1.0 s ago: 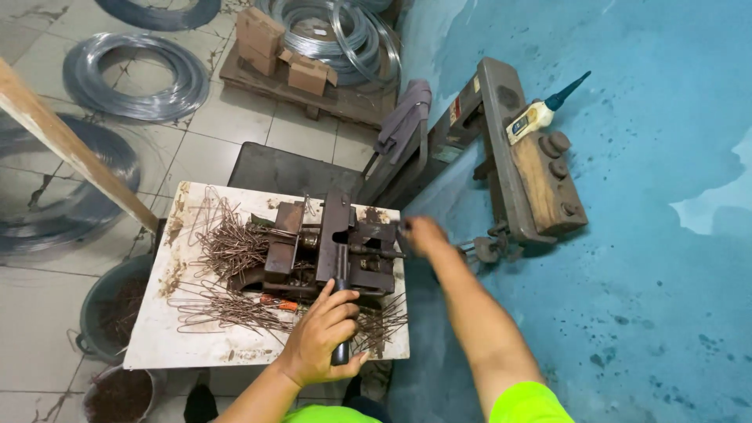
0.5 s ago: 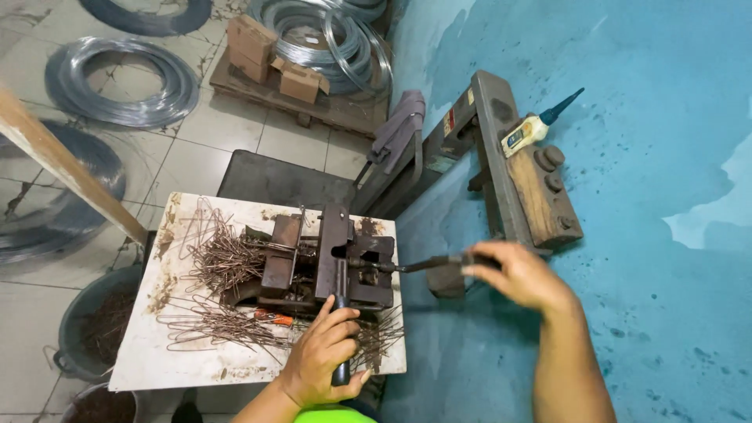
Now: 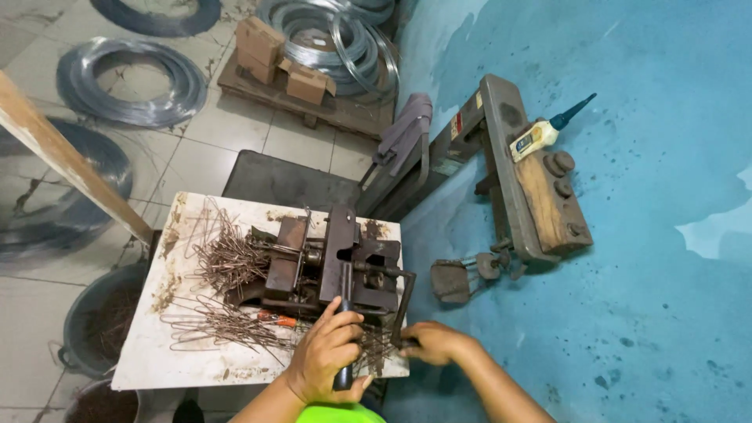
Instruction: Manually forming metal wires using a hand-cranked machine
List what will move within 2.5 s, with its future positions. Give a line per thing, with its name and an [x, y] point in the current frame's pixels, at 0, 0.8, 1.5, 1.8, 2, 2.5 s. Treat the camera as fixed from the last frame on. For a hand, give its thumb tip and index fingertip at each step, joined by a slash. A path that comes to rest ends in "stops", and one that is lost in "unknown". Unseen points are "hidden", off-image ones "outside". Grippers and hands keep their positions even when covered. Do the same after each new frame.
metal crank handle with black grip: [403, 307] [412, 316] [404, 308] [441, 264] [416, 238] [409, 313]
left hand: [369, 383]/[356, 363] [369, 377]/[353, 362] [372, 377]/[356, 362] [374, 376]/[358, 360] [375, 374]/[358, 360] [390, 345]/[366, 346]
right hand: [402, 353]/[402, 339] [419, 368]/[423, 355] [399, 350]/[402, 341] [462, 271]/[463, 260] [424, 217]/[428, 206] [394, 356]/[409, 357]

